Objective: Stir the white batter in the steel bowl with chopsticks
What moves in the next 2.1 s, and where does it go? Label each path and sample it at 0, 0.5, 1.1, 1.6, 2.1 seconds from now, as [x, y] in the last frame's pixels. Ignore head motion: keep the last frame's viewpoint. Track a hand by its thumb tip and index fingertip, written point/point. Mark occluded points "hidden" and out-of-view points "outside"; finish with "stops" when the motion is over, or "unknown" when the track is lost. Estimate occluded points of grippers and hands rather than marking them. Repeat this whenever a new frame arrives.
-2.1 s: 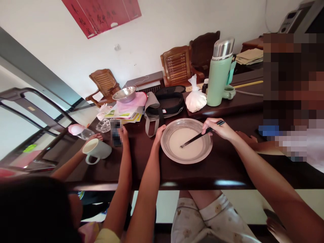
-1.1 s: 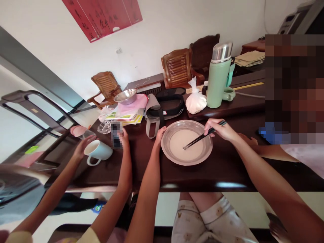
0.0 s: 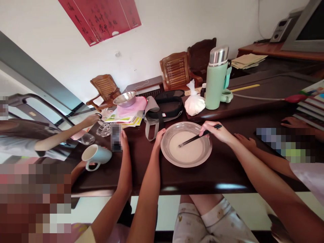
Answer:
pair of black chopsticks: [200, 136] [208, 130] [202, 132] [211, 132] [201, 138]
right hand: [205, 124]/[202, 130] [212, 118]/[208, 127] [207, 123]/[204, 129] [214, 119]/[210, 128] [206, 125]/[203, 132]

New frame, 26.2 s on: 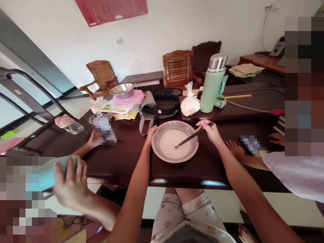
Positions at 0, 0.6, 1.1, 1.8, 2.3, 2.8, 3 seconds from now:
pair of black chopsticks: [194, 136] [193, 131] [190, 134] [191, 130] [192, 135] [193, 129] [190, 133]
left hand: [65, 176]/[66, 173] [124, 142]/[131, 139] [157, 127]/[154, 133] stops

